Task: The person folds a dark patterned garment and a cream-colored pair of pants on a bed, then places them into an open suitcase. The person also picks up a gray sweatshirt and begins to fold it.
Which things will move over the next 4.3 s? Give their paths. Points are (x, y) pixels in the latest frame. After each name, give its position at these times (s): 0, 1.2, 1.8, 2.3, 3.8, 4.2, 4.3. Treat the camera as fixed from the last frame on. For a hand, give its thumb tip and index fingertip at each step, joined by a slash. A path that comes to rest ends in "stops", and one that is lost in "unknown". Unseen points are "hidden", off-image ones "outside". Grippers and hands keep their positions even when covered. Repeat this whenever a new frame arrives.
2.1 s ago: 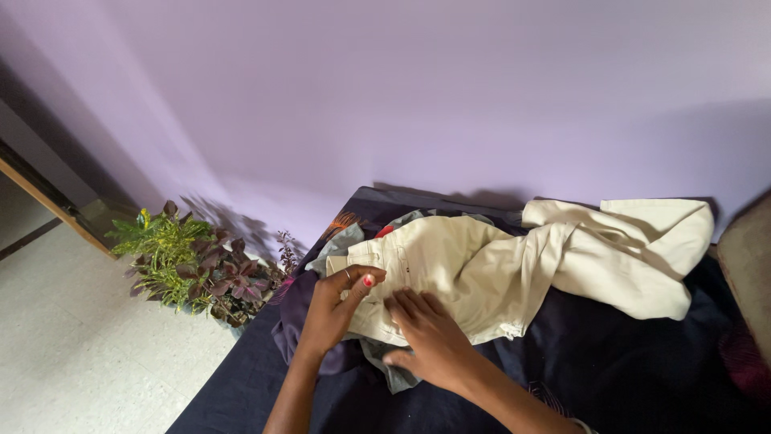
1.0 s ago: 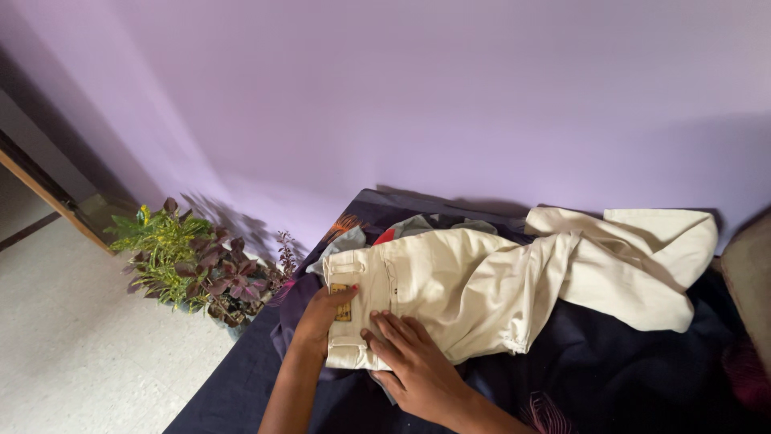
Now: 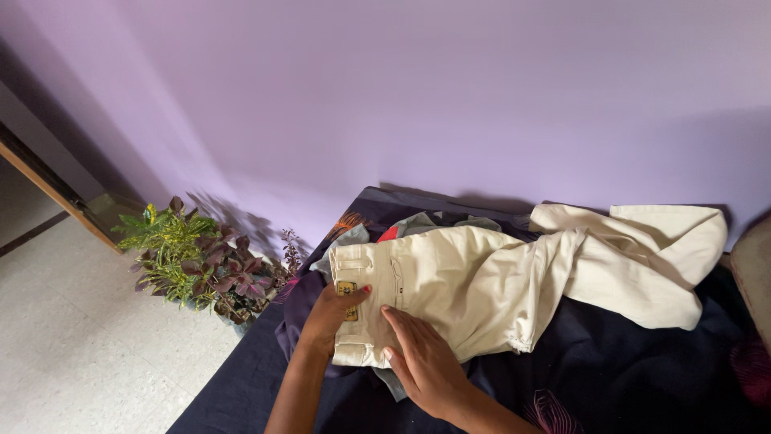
cream-colored pants: (508, 287) (510, 288) (522, 296) (506, 301) (517, 306) stops
left hand: (367, 289)/(370, 281) (369, 295)/(371, 281) (387, 293)/(359, 256) (569, 368)/(526, 307) (552, 395)/(556, 377) (549, 368)/(541, 361) (552, 373)/(541, 362)
right hand: (388, 351)/(388, 309) (411, 323)/(404, 311) (590, 277)/(584, 254) (622, 288)/(624, 283) (690, 313)/(661, 298) (657, 334)/(668, 341) (664, 343)/(666, 336)

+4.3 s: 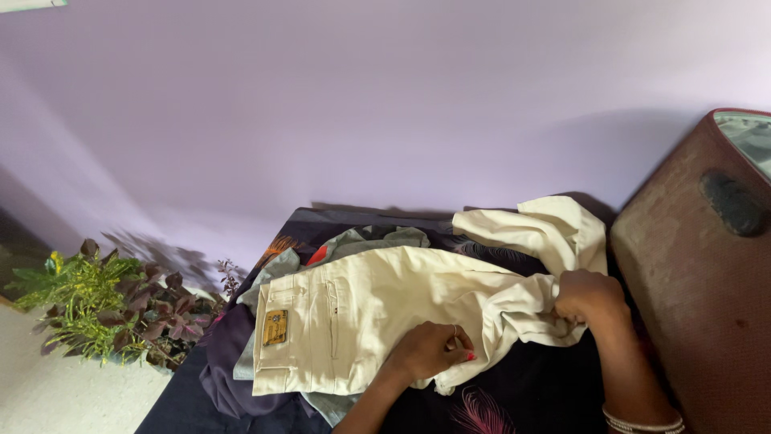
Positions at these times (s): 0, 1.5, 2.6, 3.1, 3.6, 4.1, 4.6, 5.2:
cream-colored pants: (440, 298) (439, 299) (446, 301) (440, 305) (450, 305) (454, 304) (455, 296) (495, 301)
left hand: (474, 356)/(467, 347) (433, 320)/(412, 290) (303, 297)/(311, 275) (302, 304)/(290, 278) (239, 323)/(210, 304) (277, 315)/(295, 300) (314, 305)/(305, 275) (435, 309)/(396, 275)
right hand: (567, 311)/(568, 305) (432, 310)/(436, 282) (331, 320)/(355, 278) (304, 409)/(296, 337) (348, 312)/(335, 306) (338, 323)/(338, 288) (402, 269)/(384, 268) (447, 269)/(428, 282)

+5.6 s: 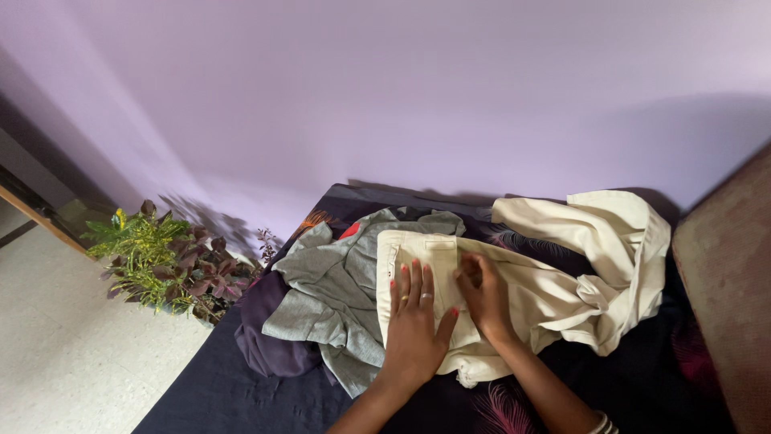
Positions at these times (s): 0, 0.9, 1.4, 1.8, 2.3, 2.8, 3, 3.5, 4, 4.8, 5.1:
cream-colored pants: (528, 299) (521, 293) (523, 294) (524, 297) (521, 300) (513, 302) (511, 297) (517, 295) (467, 286) (443, 293) (443, 291)
left hand: (456, 312)/(424, 271) (449, 338)/(434, 303) (451, 342)/(435, 305) (452, 343)/(434, 309) (450, 347)/(430, 316) (450, 341)/(434, 306) (430, 318)/(411, 283) (413, 302)/(379, 276) (322, 264)/(320, 242) (374, 275)/(354, 254) (463, 372)/(455, 315)
right hand: (455, 272)/(461, 259) (391, 292)/(389, 255) (400, 284)/(394, 252) (401, 285)/(395, 254) (403, 287)/(396, 256) (489, 266)/(486, 248) (483, 270)/(480, 251) (432, 291)/(441, 263) (359, 267)/(366, 226) (406, 302)/(401, 294) (560, 228)/(583, 213)

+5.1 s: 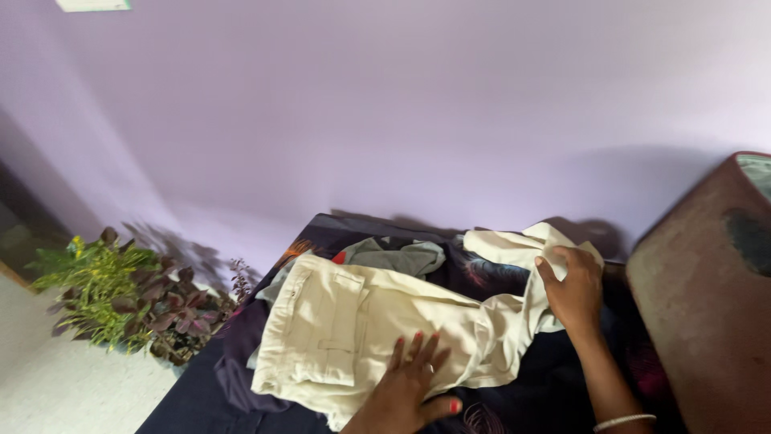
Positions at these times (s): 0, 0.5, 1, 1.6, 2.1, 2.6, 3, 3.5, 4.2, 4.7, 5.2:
cream-colored pants: (428, 323) (423, 326) (432, 322) (433, 329) (439, 328) (467, 327) (470, 326) (492, 328) stops
left hand: (450, 405)/(439, 347) (455, 416)/(451, 360) (443, 412)/(467, 381) (449, 425)/(460, 381) (428, 364)/(432, 344) (312, 317)/(284, 305) (339, 313)/(308, 281) (440, 354)/(411, 325) (437, 381)/(426, 343) (437, 380)/(429, 350) (436, 381)/(425, 370)
right hand: (533, 261)/(552, 246) (557, 262)/(574, 259) (595, 239)/(617, 219) (426, 334)/(432, 298) (466, 308)/(477, 280) (332, 343)/(356, 298) (382, 310)/(373, 300) (409, 308)/(400, 318) (408, 313)/(406, 277) (403, 322)/(404, 285) (393, 339)/(377, 302)

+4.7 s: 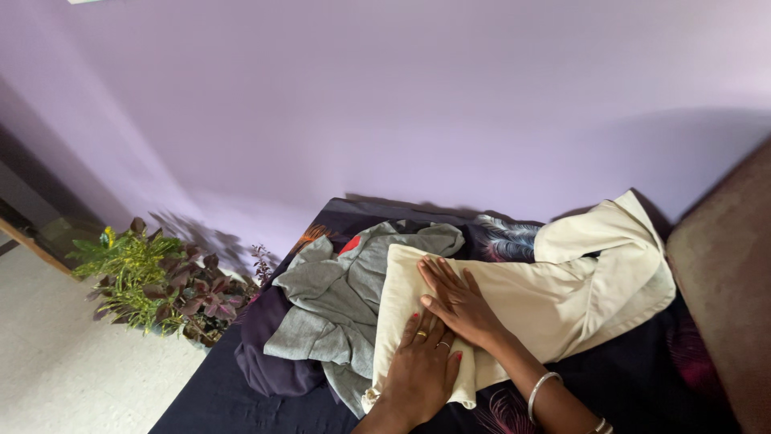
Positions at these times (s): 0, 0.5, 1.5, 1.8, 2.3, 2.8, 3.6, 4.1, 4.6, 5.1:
cream-colored pants: (518, 306) (520, 301) (517, 298) (516, 302) (523, 301) (449, 288) (445, 299) (440, 293) (423, 294) (408, 293)
left hand: (460, 357)/(451, 327) (460, 358)/(447, 347) (494, 384)/(458, 331) (463, 349)/(460, 341) (418, 318)/(383, 291) (337, 289)/(327, 256) (479, 394)/(461, 336) (508, 365)/(477, 305) (560, 274)/(516, 250) (490, 238)/(484, 227)
right hand: (424, 299)/(423, 261) (414, 317)/(396, 279) (395, 288)/(383, 253) (403, 286)/(398, 250) (429, 325)/(444, 287) (433, 318)/(441, 277) (541, 266)/(559, 248) (601, 256)/(603, 248) (568, 267)/(546, 252) (589, 270)/(596, 241)

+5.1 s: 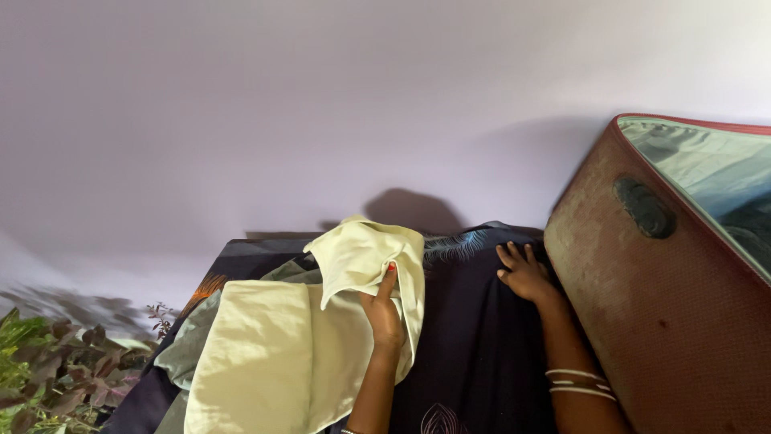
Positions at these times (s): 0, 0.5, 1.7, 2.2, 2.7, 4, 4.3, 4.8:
cream-colored pants: (319, 338) (339, 338) (359, 330) (360, 334) (364, 328) (400, 318) (406, 321) (412, 319)
left hand: (392, 265)/(387, 254) (489, 323)/(467, 294) (482, 345)/(477, 331) (480, 338)/(469, 326) (466, 345)/(468, 319) (296, 332)/(270, 306) (371, 370)/(360, 318) (345, 342)/(312, 329)
right hand: (494, 273)/(497, 245) (495, 246)/(459, 237) (515, 256)/(518, 232) (473, 265)/(466, 248) (485, 258)/(489, 245) (341, 315)/(321, 321) (370, 286)/(355, 304) (386, 292)/(378, 288)

